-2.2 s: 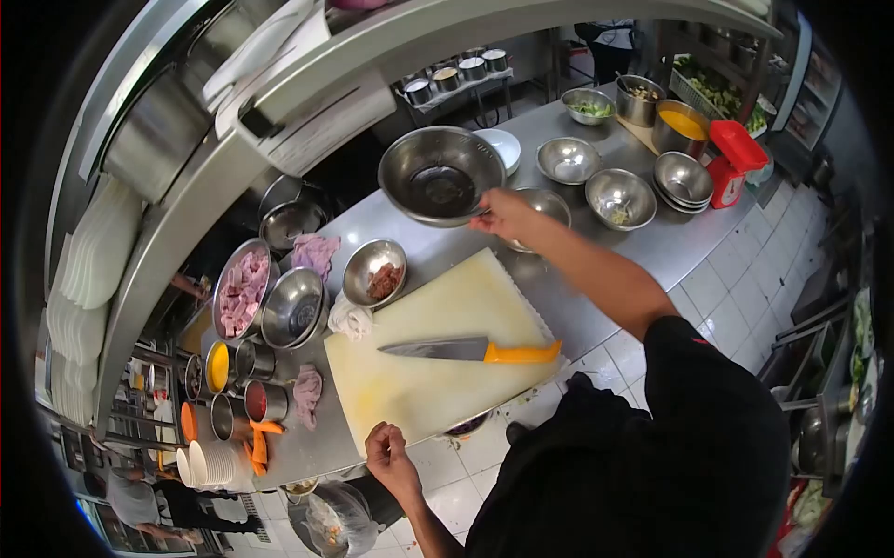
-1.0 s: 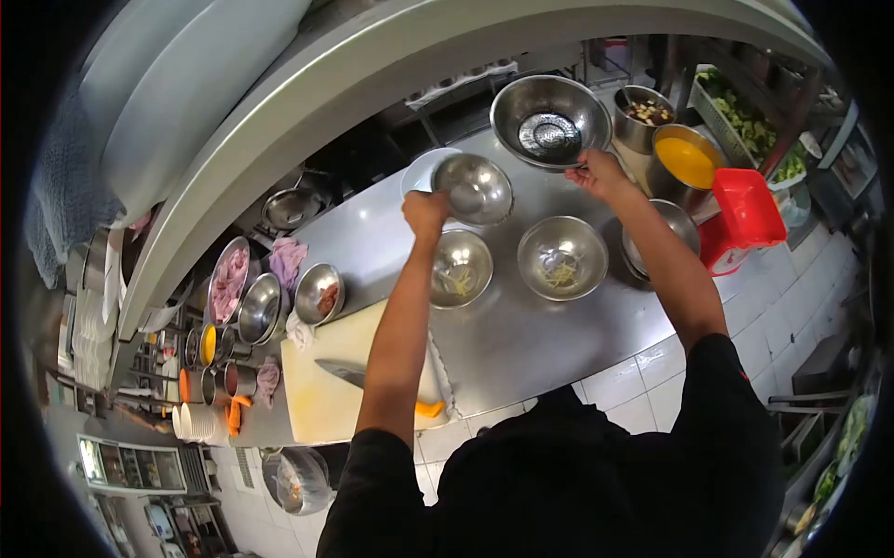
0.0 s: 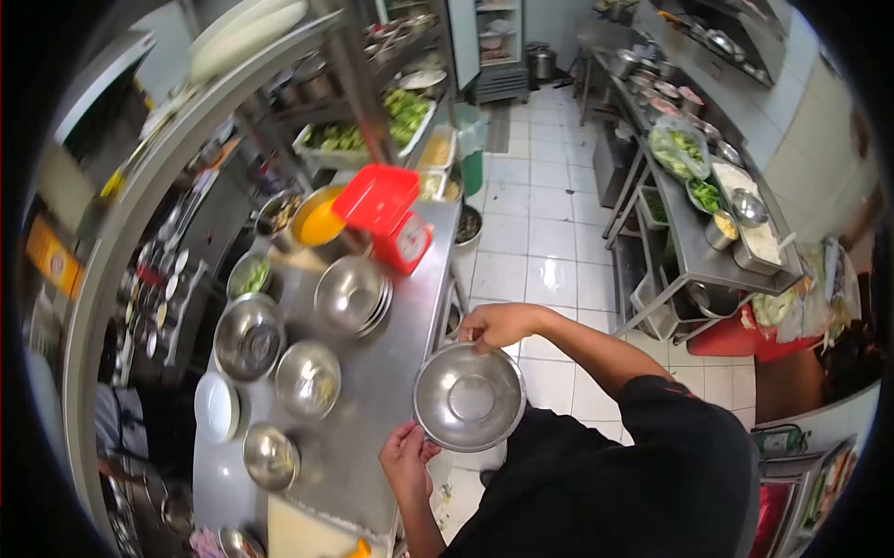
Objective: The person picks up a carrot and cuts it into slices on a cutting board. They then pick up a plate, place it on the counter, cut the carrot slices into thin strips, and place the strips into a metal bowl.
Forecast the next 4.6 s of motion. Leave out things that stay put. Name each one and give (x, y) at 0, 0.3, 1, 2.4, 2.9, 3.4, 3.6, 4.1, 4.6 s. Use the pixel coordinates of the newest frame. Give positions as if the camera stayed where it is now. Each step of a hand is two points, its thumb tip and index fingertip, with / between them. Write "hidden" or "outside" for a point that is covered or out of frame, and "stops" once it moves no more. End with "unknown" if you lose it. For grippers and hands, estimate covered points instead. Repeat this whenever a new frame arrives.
small empty steel bowl: (469, 396) (553, 262) (584, 179) hidden hidden hidden hidden hidden hidden
left hand: (415, 427)/(415, 421) (477, 333)/(475, 334) (471, 280)/(470, 286) (564, 417)/(566, 424) (544, 551)/(544, 551) outside outside outside outside
right hand: (477, 355)/(466, 350) (580, 254)/(579, 248) (602, 181)/(602, 182) (568, 265)/(560, 266) (497, 444)/(488, 454) outside outside outside outside

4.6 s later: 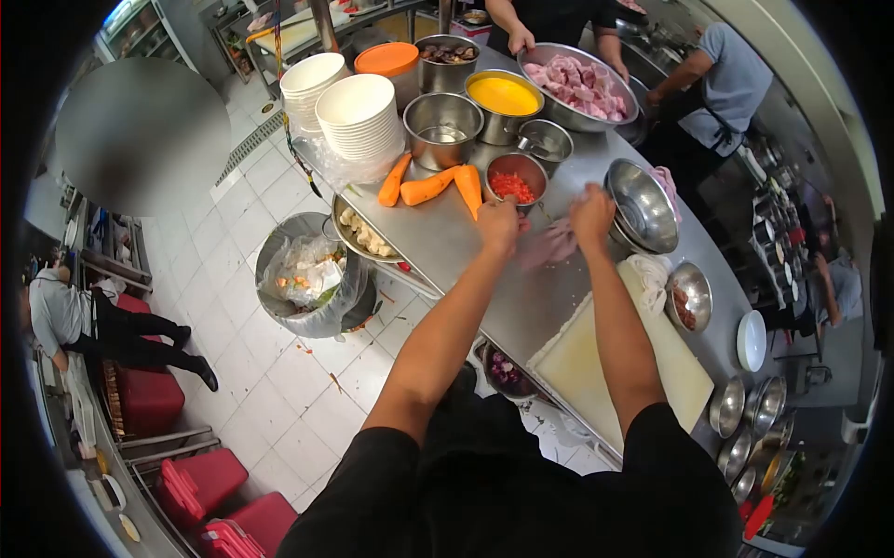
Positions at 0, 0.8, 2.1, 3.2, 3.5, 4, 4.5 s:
pink cloth: (548, 243) (551, 235) (589, 253) (526, 267) stops
carrot: (427, 187) (427, 187) (427, 187) (422, 188) (434, 183) (589, 370) (636, 419)
chef's knife with orange handle: (652, 397) (652, 397) (652, 397) (652, 397) (662, 407) (654, 400) (650, 462)
left hand: (513, 193)/(513, 204) (513, 188)/(509, 199) (309, 291)/(312, 291) (462, 210)/(475, 190) (456, 226)/(460, 206) (581, 371)/(602, 360) (633, 407)/(651, 411)
right hand: (578, 200)/(587, 188) (560, 204)/(553, 194) (593, 256)/(594, 232) (586, 397)/(594, 378) (658, 458)/(672, 444) (658, 455)/(675, 435) (641, 495)/(648, 488)

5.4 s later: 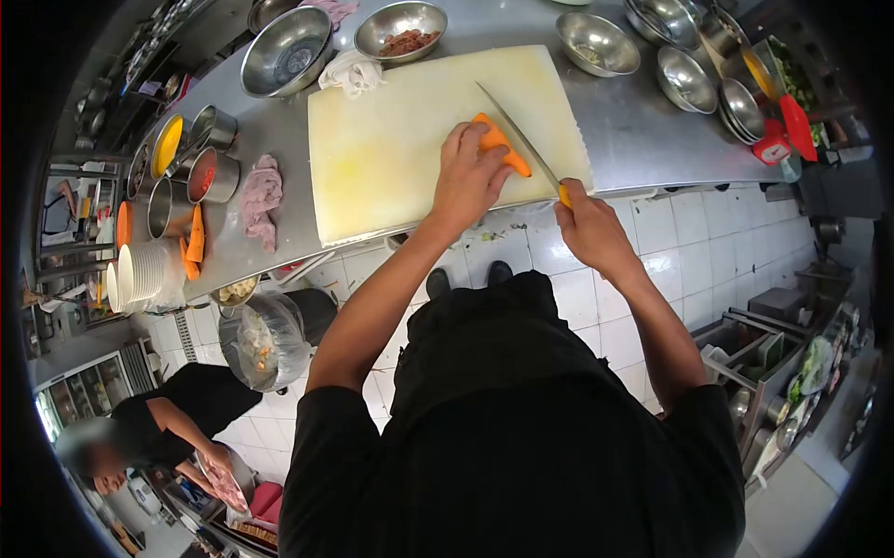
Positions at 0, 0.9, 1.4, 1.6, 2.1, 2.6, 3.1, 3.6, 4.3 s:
chef's knife with orange handle: (539, 163) (527, 168) (525, 161) (522, 162) (522, 156) (521, 144) (517, 153) (520, 148) (517, 144)
left hand: (507, 170)/(508, 152) (511, 169)/(512, 157) (511, 167)/(510, 156) (511, 167)/(510, 155) (506, 160)/(506, 151) (506, 160)/(505, 151) (500, 159)/(503, 152) stops
right hand: (562, 206)/(568, 188) (546, 222)/(558, 217) (542, 217)/(554, 208) (537, 215)/(548, 206) (534, 208)/(548, 203) (527, 175)/(539, 164) (521, 193)/(535, 187) (522, 190)/(540, 181) (522, 178)/(537, 169)

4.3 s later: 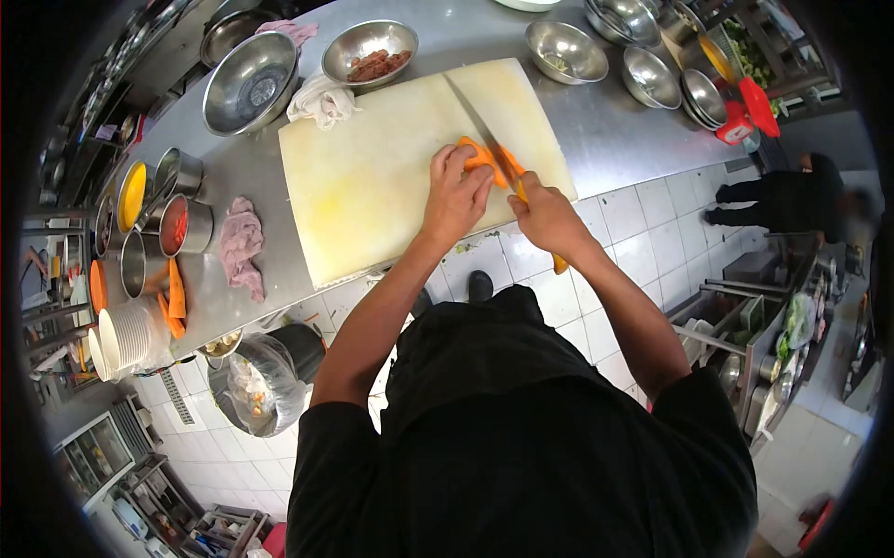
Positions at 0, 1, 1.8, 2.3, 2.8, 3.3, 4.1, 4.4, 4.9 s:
chef's knife with orange handle: (503, 163) (503, 159) (497, 167) (492, 157) (491, 163) (491, 161) (479, 164) (483, 161) (487, 155)
left hand: (487, 179)/(488, 172) (477, 168)/(475, 158) (475, 169)/(475, 157) (472, 168)/(464, 151) (463, 160)/(460, 153) (461, 158)/(454, 147) stops
right hand: (515, 200)/(528, 189) (515, 202)/(530, 190) (510, 210)/(524, 195) (505, 201)/(522, 186) (505, 207)/(520, 199) (500, 202)/(514, 192) (490, 204)/(505, 186) (492, 200)/(504, 186) (498, 198)/(514, 182)

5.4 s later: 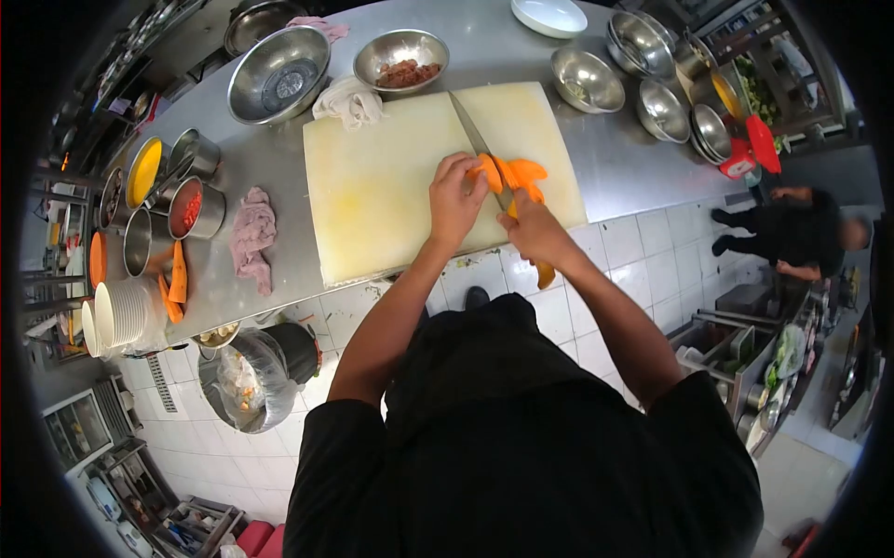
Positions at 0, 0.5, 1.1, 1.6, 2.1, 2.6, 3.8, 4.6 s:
right hand: (501, 220)/(515, 211) (517, 207)/(532, 193) (514, 217)/(527, 207) (499, 219)/(512, 209) (515, 213)/(529, 201) (507, 215)/(519, 204) (509, 215)/(522, 207) (511, 210)/(525, 197)

